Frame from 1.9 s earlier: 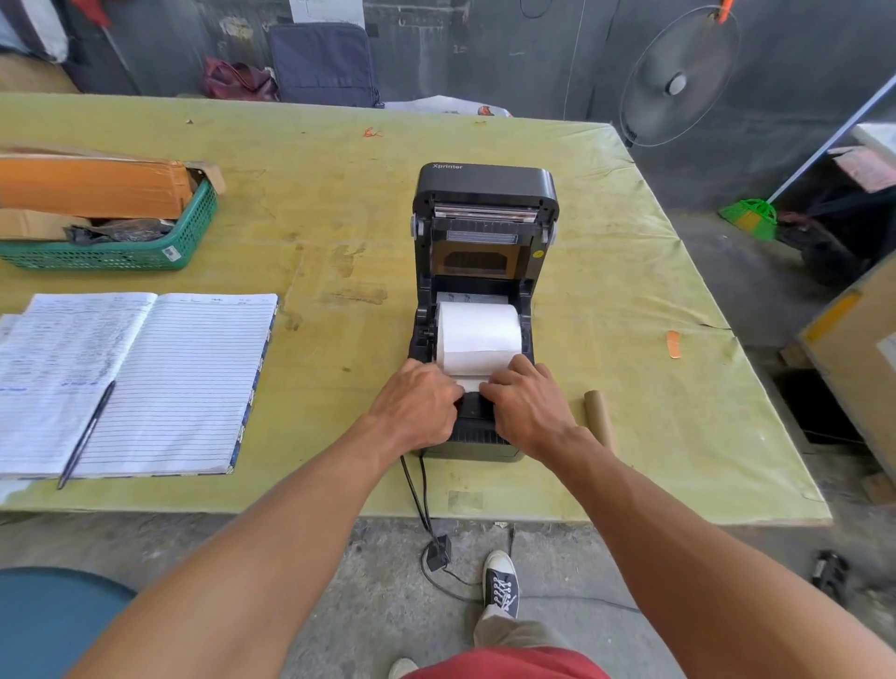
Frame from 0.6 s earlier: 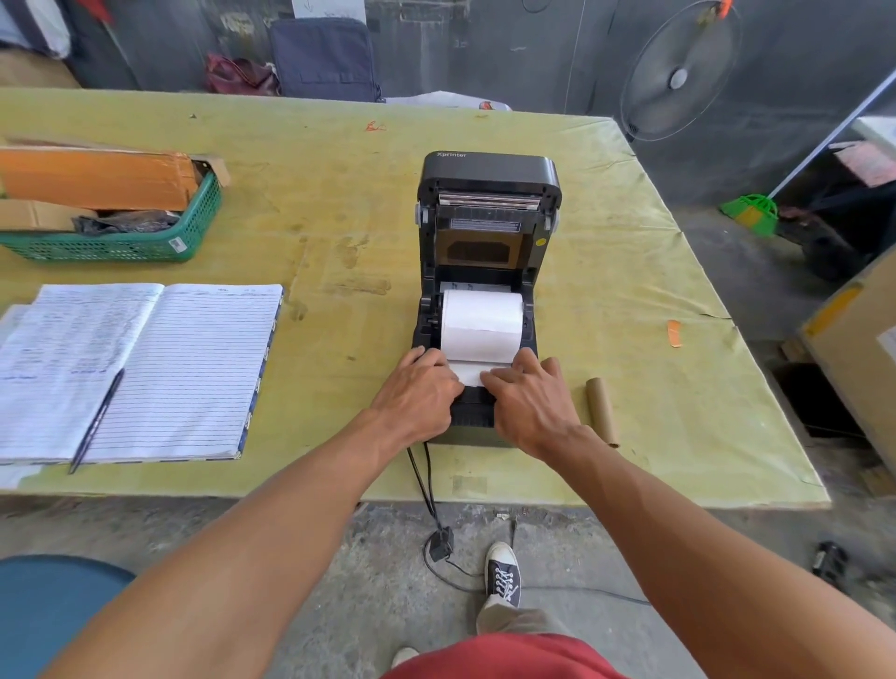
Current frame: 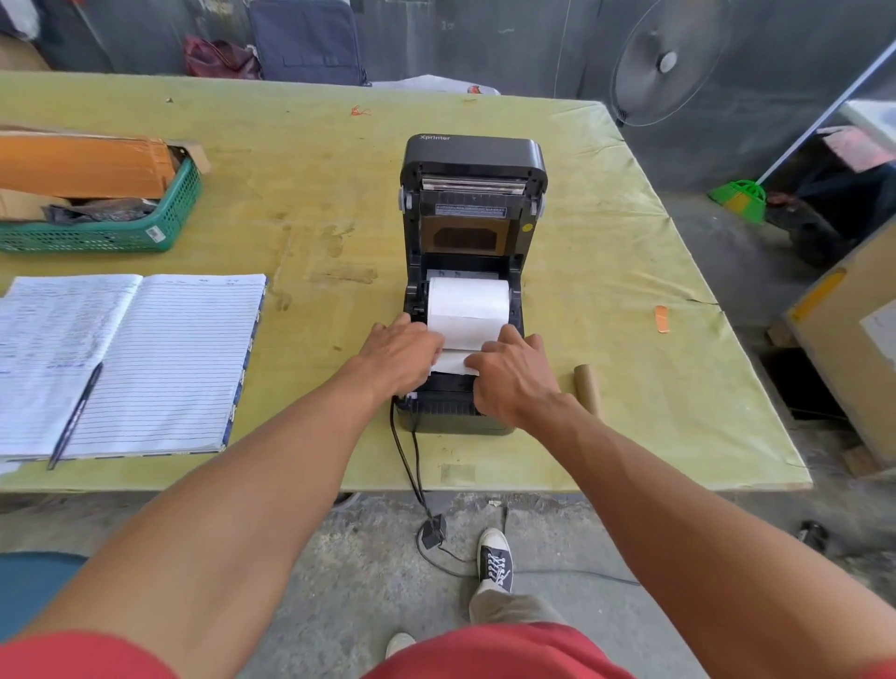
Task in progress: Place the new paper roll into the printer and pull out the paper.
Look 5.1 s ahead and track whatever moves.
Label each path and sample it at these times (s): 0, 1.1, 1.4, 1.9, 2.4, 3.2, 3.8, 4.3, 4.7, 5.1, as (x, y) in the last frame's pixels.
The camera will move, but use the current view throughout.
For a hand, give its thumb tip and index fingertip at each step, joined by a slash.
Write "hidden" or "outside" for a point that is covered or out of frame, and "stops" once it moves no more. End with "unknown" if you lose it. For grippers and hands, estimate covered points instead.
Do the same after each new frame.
left hand: (410, 353)/(432, 361) (418, 399)/(451, 365) (415, 403)/(450, 373) (432, 408)/(444, 389) (434, 395)/(434, 415) (420, 414)/(455, 378) (420, 426)/(454, 389) (429, 463)/(435, 436) (420, 403)/(438, 409) (414, 410)/(439, 405)
right hand: (488, 378)/(485, 385) (484, 404)/(478, 365) (491, 402)/(477, 384) (499, 408)/(481, 396) (500, 402)/(486, 394) (499, 428)/(494, 435) (497, 442)/(480, 407) (493, 433)/(480, 409) (494, 409)/(487, 410) (498, 419)/(488, 399)

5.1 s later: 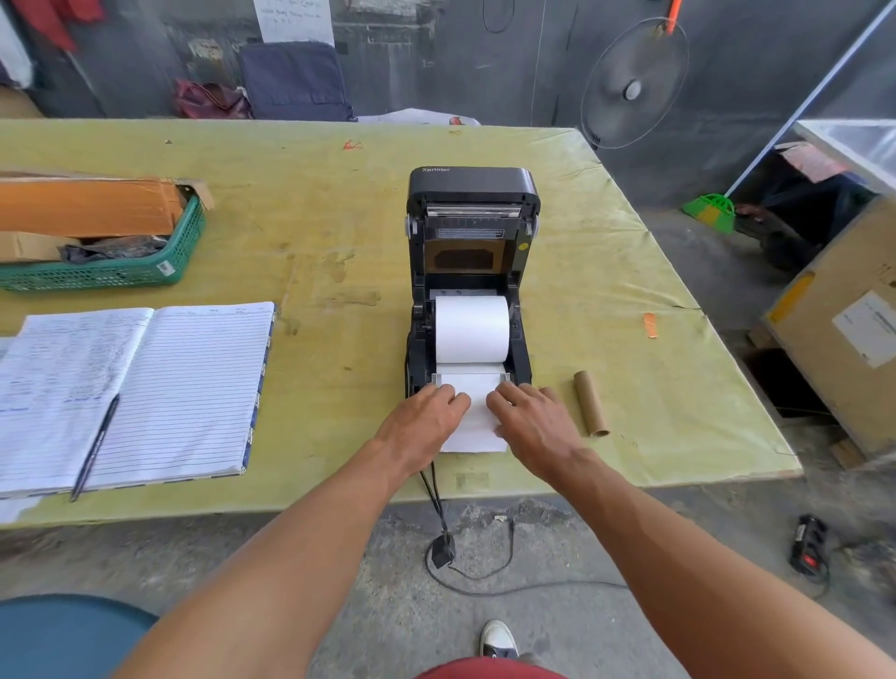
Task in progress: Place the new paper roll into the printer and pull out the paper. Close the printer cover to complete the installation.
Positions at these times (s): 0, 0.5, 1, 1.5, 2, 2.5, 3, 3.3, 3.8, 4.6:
black printer cover: (472, 223) (472, 223) (472, 223) (475, 217) (473, 224) (479, 283) (476, 336) (474, 341) stops
left hand: (429, 421)/(453, 415) (413, 413)/(443, 411) (407, 260)/(419, 270) (440, 166)/(426, 200) (439, 189)/(422, 212) (444, 291)/(409, 299) (424, 347)/(429, 386) (412, 372)/(413, 399) (416, 376)/(402, 402) (415, 380)/(401, 404)
right hand: (509, 425)/(497, 406) (509, 424)/(498, 407) (513, 283)/(523, 287) (526, 162)/(537, 205) (516, 187)/(525, 224) (524, 286)/(530, 296) (516, 362)/(525, 382) (530, 378)/(533, 399) (531, 383)/(526, 399) (529, 386)/(523, 397)

